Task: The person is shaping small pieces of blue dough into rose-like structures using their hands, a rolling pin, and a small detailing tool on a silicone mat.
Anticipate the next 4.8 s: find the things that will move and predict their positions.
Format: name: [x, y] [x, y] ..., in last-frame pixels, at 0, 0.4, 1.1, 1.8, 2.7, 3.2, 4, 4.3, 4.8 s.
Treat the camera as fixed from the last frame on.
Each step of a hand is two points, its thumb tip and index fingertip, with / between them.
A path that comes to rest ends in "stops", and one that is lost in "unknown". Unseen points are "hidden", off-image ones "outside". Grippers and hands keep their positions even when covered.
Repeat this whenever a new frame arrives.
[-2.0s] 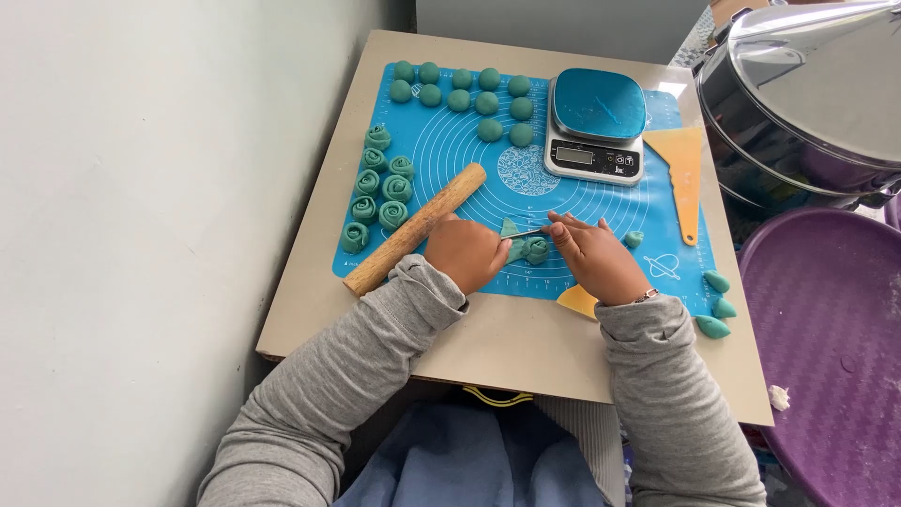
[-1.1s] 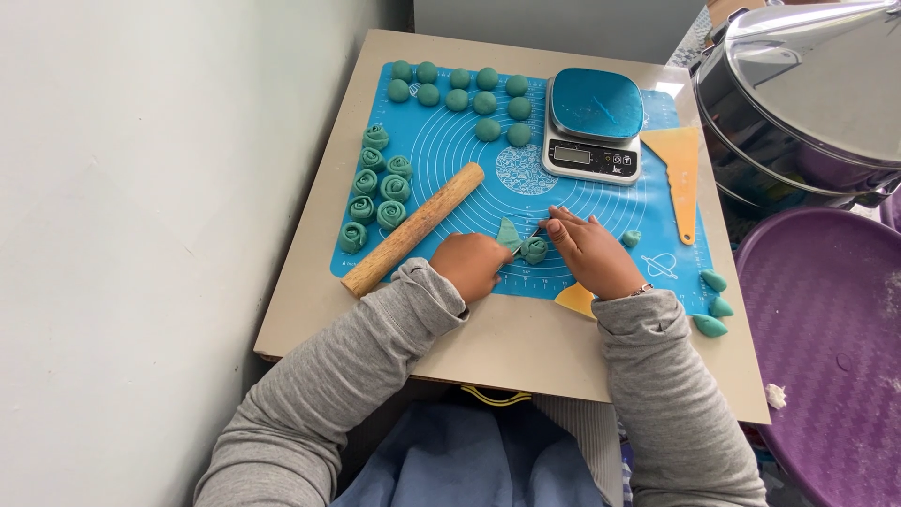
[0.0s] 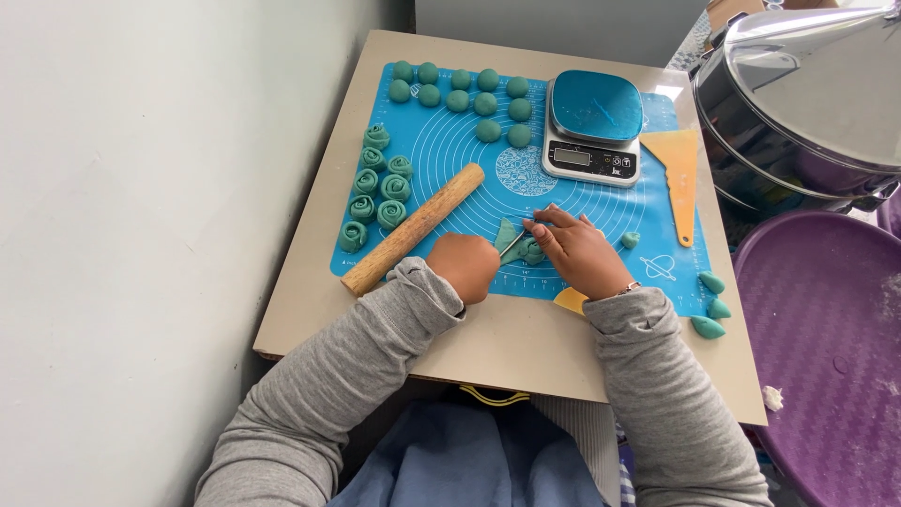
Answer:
thin metal detailing tool: [514, 242] [519, 240] [516, 241] [511, 238] [511, 234] [510, 234] [510, 234] [505, 229] [508, 222]
left hand: [474, 265]/[474, 280] [475, 271]/[508, 255] [478, 272]/[504, 254] [475, 264]/[501, 247] [472, 261]/[495, 243] [474, 263]/[499, 245] [475, 262]/[498, 244] [469, 255]/[490, 236] [469, 248]/[497, 226]
right hand: [529, 218]/[523, 227] [541, 214]/[532, 223] [539, 210]/[526, 226] [528, 220]/[518, 222] [533, 215]/[519, 225] [537, 209]/[519, 224] [536, 212]/[515, 218] [525, 212]/[509, 215] [532, 208]/[517, 202]

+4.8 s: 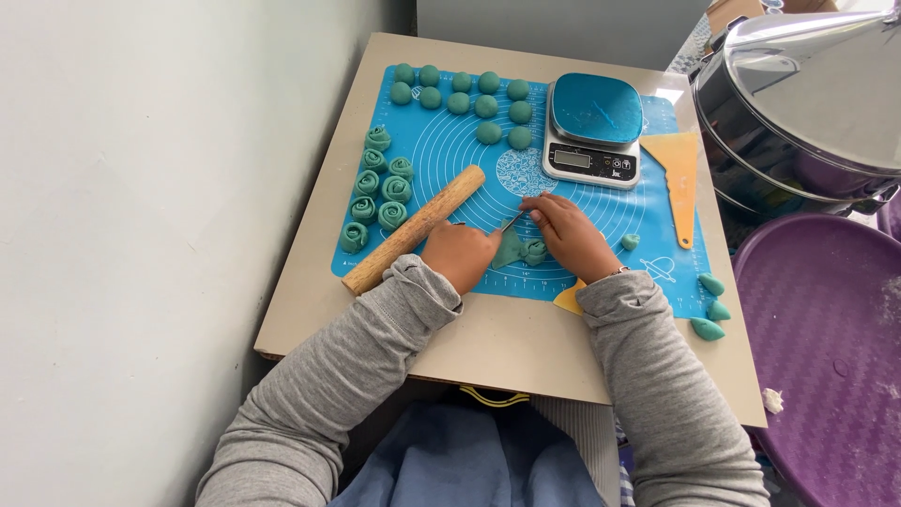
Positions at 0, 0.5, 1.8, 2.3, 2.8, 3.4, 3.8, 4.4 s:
thin metal detailing tool: [510, 224] [537, 208] [548, 215] stops
left hand: [470, 250]/[498, 228] [499, 216]/[501, 182] [500, 241]/[497, 235] [499, 237]/[499, 234] [500, 236]/[500, 228] [501, 232]/[512, 211] [506, 220]/[514, 199] [517, 219]/[521, 197]
right hand: [534, 210]/[518, 204] [560, 210]/[557, 207] [528, 225]/[521, 218] [524, 223]/[516, 218] [525, 223]/[512, 216] [524, 223]/[515, 218] [522, 223]/[517, 219] [517, 230]/[511, 210]

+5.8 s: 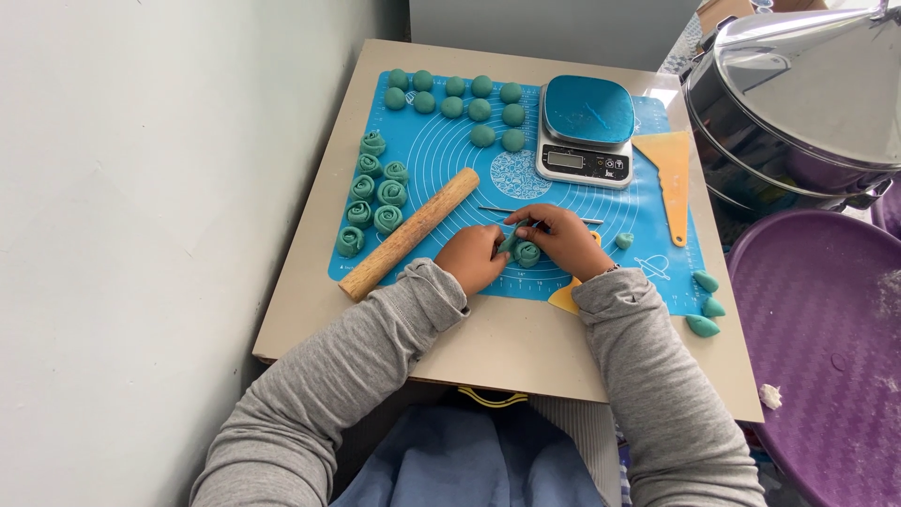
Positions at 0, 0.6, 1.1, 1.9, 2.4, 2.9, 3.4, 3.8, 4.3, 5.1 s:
left hand: [504, 250]/[500, 251] [511, 246]/[510, 235] [515, 244]/[519, 233] [521, 238]/[526, 233] [519, 257]/[521, 237] [531, 270]/[519, 237] [529, 256]/[526, 233] [525, 237]/[523, 237] [520, 230]/[521, 228] [518, 230]/[520, 228]
right hand: [518, 227]/[507, 218] [526, 225]/[519, 225] [536, 227]/[526, 226] [539, 230]/[536, 231] [544, 241]/[540, 239] [543, 252]/[537, 236] [547, 260]/[549, 252] [543, 246]/[544, 242] [539, 235]/[535, 232] [538, 226]/[528, 222]

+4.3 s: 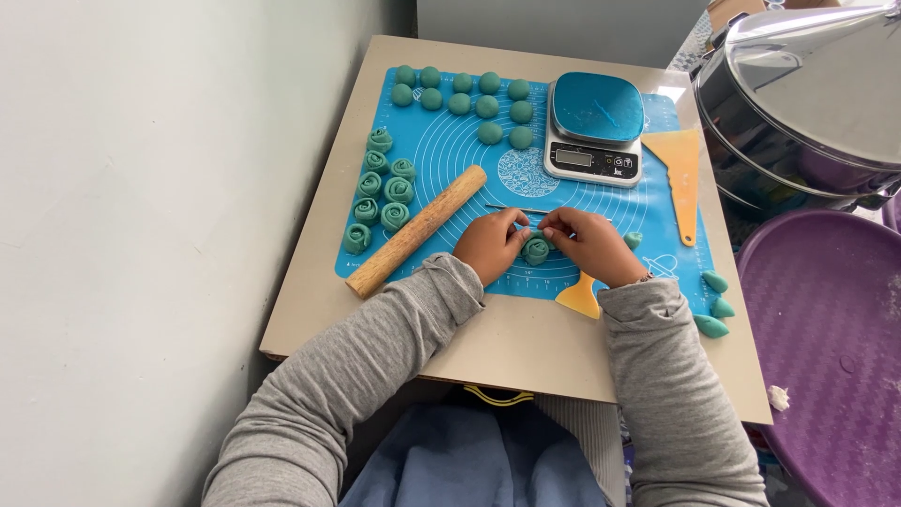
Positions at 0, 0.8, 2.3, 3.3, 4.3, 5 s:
left hand: [527, 229]/[528, 226] [526, 228]/[528, 226] [522, 257]/[521, 231] [520, 266]/[523, 229] [521, 266]/[520, 229] [515, 265]/[510, 233]
right hand: [547, 233]/[542, 230] [545, 224]/[535, 220] [530, 220]/[525, 221] [553, 241]/[545, 241] [563, 255]/[545, 229] [558, 268]/[547, 234]

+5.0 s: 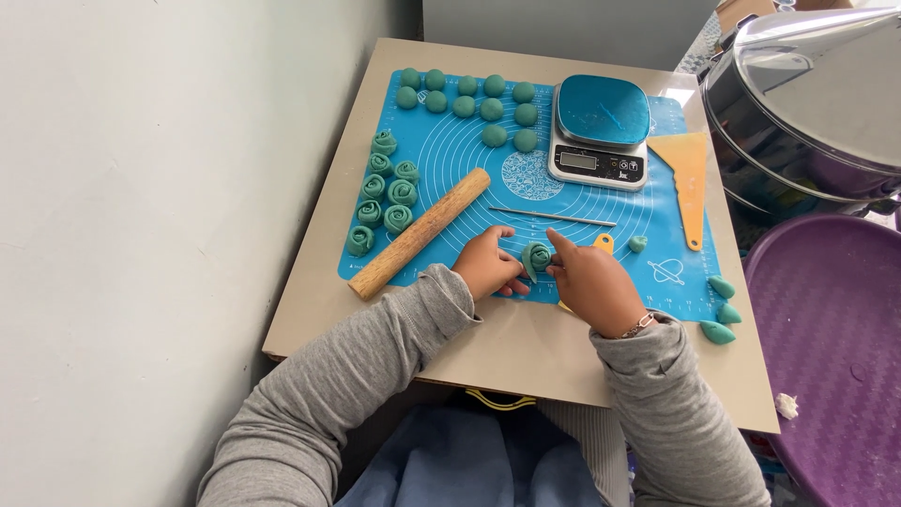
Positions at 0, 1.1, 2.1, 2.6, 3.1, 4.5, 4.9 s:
left hand: [518, 268]/[513, 236] [516, 259]/[526, 234] [532, 267]/[530, 242] [534, 266]/[531, 242] [530, 263]/[531, 240] [540, 266]/[531, 242] [539, 267]/[532, 241]
right hand: [561, 272]/[550, 237] [539, 280]/[538, 226] [545, 290]/[537, 227] [551, 272]/[535, 229] [548, 263]/[534, 222] [547, 257]/[541, 231] [544, 261]/[540, 235]

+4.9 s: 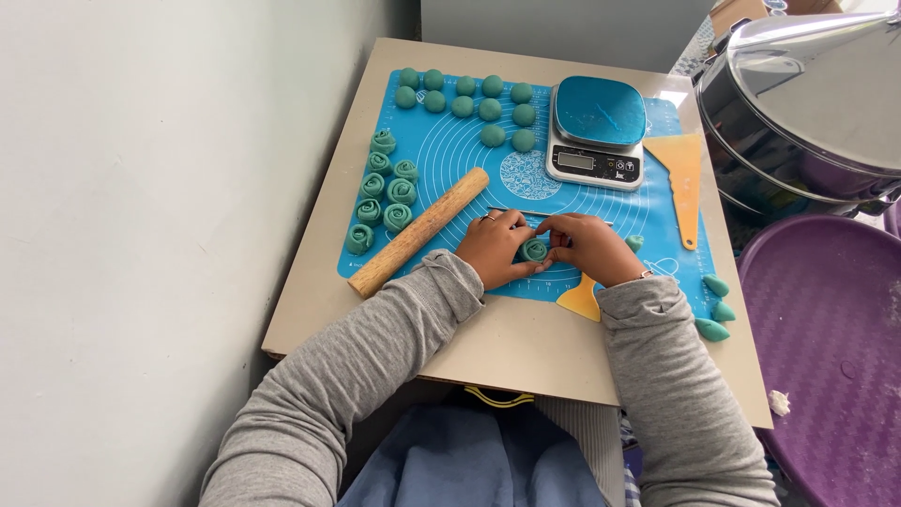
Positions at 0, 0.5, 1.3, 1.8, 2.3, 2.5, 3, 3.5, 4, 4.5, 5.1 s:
left hand: [538, 265]/[531, 240] [525, 260]/[523, 240] [527, 260]/[526, 239] [527, 259]/[527, 237] [521, 260]/[521, 238] [525, 252]/[527, 234] stops
right hand: [543, 259]/[539, 234] [540, 262]/[536, 235] [546, 258]/[542, 253] [548, 251]/[550, 248] [545, 248]/[550, 246] [543, 247]/[550, 245] [540, 253]/[545, 240] [557, 248]/[552, 243] [547, 252]/[544, 250] [544, 247]/[542, 247] [546, 249]/[546, 240]

